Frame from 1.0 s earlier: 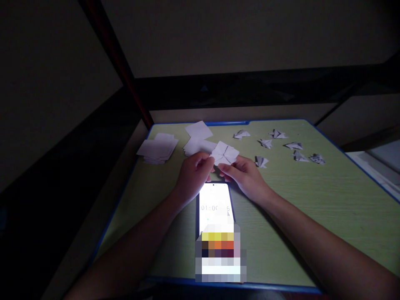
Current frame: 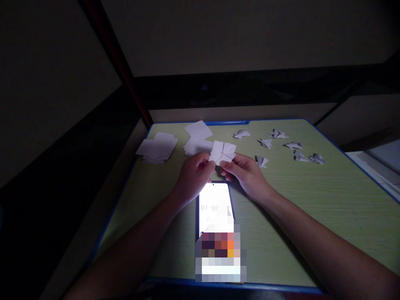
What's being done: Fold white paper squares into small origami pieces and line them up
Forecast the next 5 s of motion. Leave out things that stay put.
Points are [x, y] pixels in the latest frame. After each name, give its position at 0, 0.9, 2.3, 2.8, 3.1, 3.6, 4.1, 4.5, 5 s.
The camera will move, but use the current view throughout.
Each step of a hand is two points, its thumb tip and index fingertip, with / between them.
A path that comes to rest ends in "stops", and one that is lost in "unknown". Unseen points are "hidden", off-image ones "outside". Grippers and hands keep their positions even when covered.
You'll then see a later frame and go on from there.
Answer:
left hand: [214, 166]/[212, 173] [214, 165]/[212, 173] [211, 163]/[209, 169] [212, 164]/[210, 172] [212, 164]/[210, 172] [212, 163]/[210, 171] [213, 160]/[208, 170] [213, 161]/[209, 171] [211, 159]/[201, 156]
right hand: [220, 164]/[223, 170] [218, 165]/[225, 172] [222, 161]/[222, 173] [231, 154]/[231, 162] [230, 154]/[231, 162] [227, 156]/[232, 168] [225, 156]/[229, 169] [229, 155]/[229, 161] [228, 156]/[226, 162]

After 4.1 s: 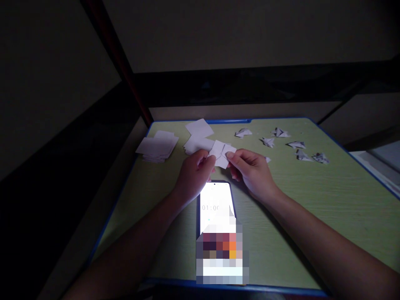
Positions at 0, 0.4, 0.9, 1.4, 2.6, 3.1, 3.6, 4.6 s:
partly folded white paper square: [221, 154] [221, 156] [218, 155] [220, 157] [220, 163] [218, 165] [218, 168] [221, 171]
left hand: [214, 159]/[209, 169] [214, 160]/[210, 170] [212, 157]/[202, 155] [214, 158]/[216, 156] [213, 157]/[213, 166] [211, 158]/[213, 162] [210, 161]/[214, 163] [213, 163]/[217, 168]
right hand: [227, 154]/[230, 168] [231, 154]/[231, 160] [229, 155]/[228, 161] [224, 164]/[220, 163] [229, 162]/[231, 163] [225, 166]/[228, 166] [223, 168]/[224, 168] [223, 167]/[224, 168]

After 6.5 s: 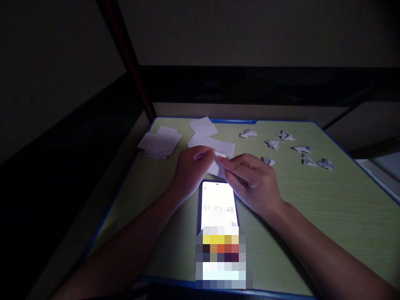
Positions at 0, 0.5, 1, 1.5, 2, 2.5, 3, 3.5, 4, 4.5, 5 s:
left hand: [211, 154]/[214, 161] [217, 155]/[220, 158] [219, 155]/[221, 164] [218, 158]/[220, 164] [220, 158]/[221, 162] [218, 156]/[218, 161] [217, 153]/[218, 158] [222, 158]/[221, 162] [225, 159]/[225, 164] [224, 161]/[224, 163] [224, 161]/[221, 166]
right hand: [226, 170]/[215, 161] [233, 161]/[230, 148] [223, 167]/[226, 175] [224, 166]/[226, 167] [221, 168]/[225, 175] [220, 167]/[221, 178] [220, 167]/[222, 177] [220, 170]/[222, 167] [222, 169]/[224, 168] [222, 169]/[223, 166] [221, 170]/[222, 172]

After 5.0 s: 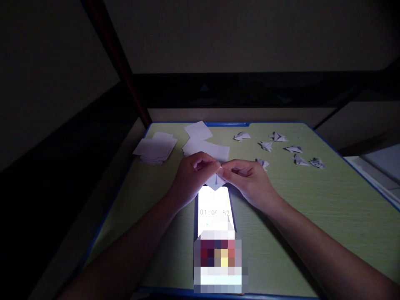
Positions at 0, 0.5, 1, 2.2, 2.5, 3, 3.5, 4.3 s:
partly folded white paper square: [216, 177] [219, 177] [216, 173] [215, 172] [215, 170] [216, 171] [220, 164] [221, 165]
left hand: [218, 165]/[216, 169] [220, 166]/[219, 168] [215, 160]/[216, 164] [216, 161]/[214, 168] [216, 159]/[211, 168] [219, 164]/[216, 171] [227, 170]/[223, 171] [228, 173]/[225, 173]
right hand: [216, 174]/[218, 175] [217, 173]/[219, 173] [215, 175]/[220, 179] [214, 177]/[220, 179] [215, 173]/[221, 177] [218, 172]/[220, 170] [226, 164]/[228, 166] [226, 164]/[227, 168]

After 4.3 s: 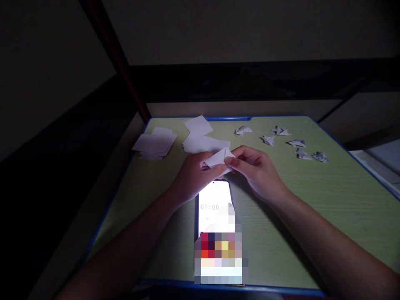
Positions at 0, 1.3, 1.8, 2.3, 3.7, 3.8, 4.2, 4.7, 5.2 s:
partly folded white paper square: [221, 160] [222, 161] [224, 164] [220, 160] [227, 173] [226, 171] [222, 169] [219, 162] [217, 160]
left hand: [228, 168]/[225, 168] [225, 169]/[225, 170] [226, 171]/[225, 174] [224, 168]/[225, 165] [224, 166]/[222, 170] [224, 166]/[222, 169] [221, 162]/[217, 167] [214, 156]/[213, 162] [212, 153]/[211, 159]
right hand: [226, 159]/[227, 163] [230, 153]/[230, 156] [232, 153]/[233, 157] [229, 153]/[228, 155] [231, 161]/[233, 163] [229, 159]/[232, 163] [226, 158]/[226, 164] [219, 166]/[222, 170] [215, 169]/[223, 175]

